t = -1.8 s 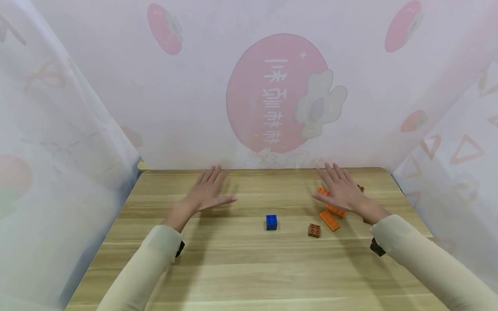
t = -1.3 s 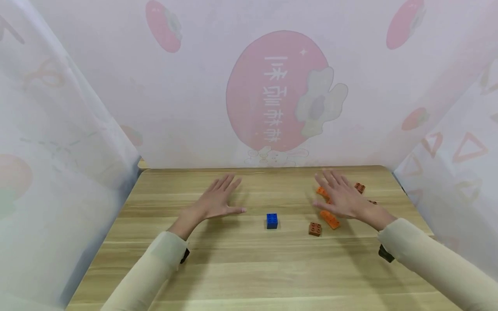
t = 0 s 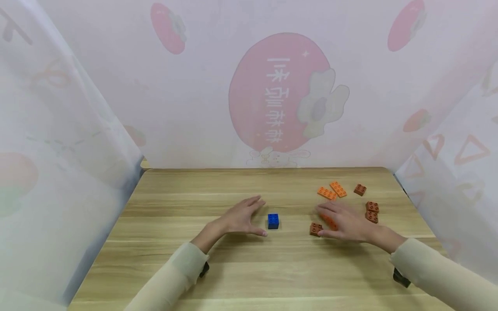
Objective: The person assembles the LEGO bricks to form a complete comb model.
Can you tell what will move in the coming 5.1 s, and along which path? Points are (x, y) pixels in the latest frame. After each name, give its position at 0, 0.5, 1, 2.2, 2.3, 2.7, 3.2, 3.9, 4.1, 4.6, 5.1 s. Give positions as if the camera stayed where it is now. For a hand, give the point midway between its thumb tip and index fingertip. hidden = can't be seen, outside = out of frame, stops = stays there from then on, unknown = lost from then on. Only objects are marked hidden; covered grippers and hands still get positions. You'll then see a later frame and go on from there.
brown square LEGO brick: (316, 230) (316, 230) (316, 229) (312, 221) (310, 220) (303, 216) (292, 210) (280, 210) (279, 211) (274, 214) (274, 214)
right hand: (307, 219) (306, 227) (304, 229) (301, 221) (300, 220) (294, 216) (283, 210) (271, 210) (269, 212) (264, 214) (263, 214)

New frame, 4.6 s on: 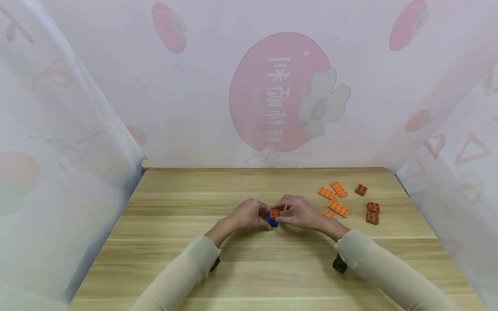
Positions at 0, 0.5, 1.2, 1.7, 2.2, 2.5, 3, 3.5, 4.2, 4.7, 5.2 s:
right hand: (265, 213) (263, 214) (263, 214) (263, 215) (263, 215) (263, 215) (262, 213) (268, 211) (290, 206) (305, 208) (315, 212)

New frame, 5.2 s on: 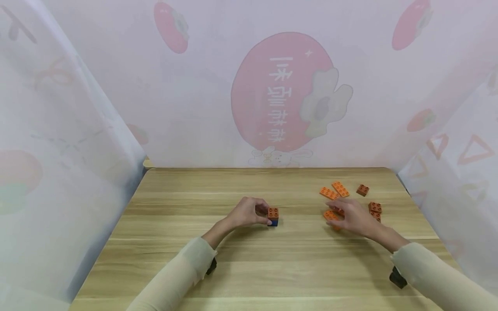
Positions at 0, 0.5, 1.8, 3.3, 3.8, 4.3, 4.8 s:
flat orange LEGO plate: (333, 219) (333, 218) (331, 219) (322, 212) (312, 209) (302, 207) (292, 209)
right hand: (316, 212) (318, 215) (316, 216) (307, 210) (297, 209) (287, 207) (277, 209)

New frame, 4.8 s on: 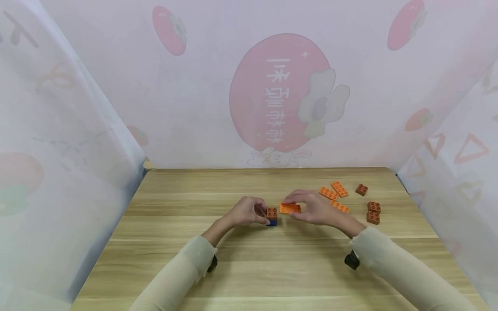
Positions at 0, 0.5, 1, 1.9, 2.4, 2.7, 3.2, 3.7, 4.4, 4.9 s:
flat orange LEGO plate: (290, 208) (284, 209) (279, 210) stops
right hand: (276, 209) (270, 210) (265, 211) (261, 211) (261, 211) (260, 210) (260, 211) (260, 210) (261, 210) (273, 206)

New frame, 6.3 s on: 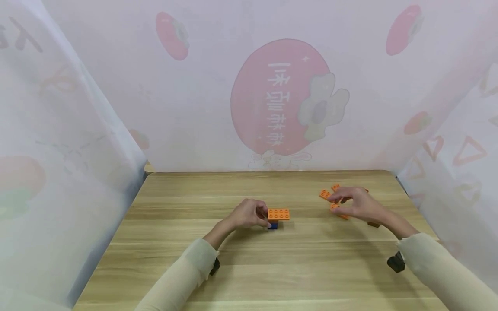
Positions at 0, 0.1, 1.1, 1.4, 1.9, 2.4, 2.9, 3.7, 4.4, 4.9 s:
brown square LEGO brick: (373, 223) (373, 223) (373, 223) (373, 223) (373, 223) (373, 220) (372, 221) (365, 216) (349, 213) (336, 212)
right hand: (320, 206) (322, 205) (348, 208) (352, 210) (358, 216) (361, 219) (360, 220) (352, 216) (337, 212) (325, 211)

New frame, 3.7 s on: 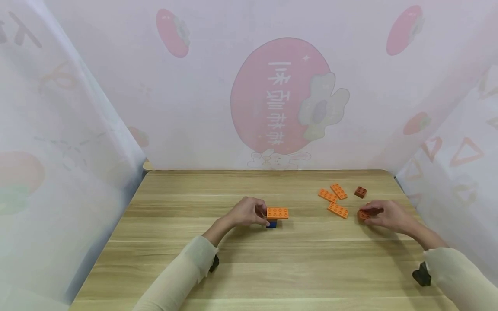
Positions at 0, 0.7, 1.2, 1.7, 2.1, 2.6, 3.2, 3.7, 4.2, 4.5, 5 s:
brown square LEGO brick: (363, 215) (348, 212) (335, 211) (325, 210) (316, 208) (302, 207) (287, 208) (278, 208) (274, 209) stops
right hand: (351, 215) (336, 212) (324, 210) (314, 208) (305, 208) (291, 206) (275, 207) (267, 208) (263, 210) stops

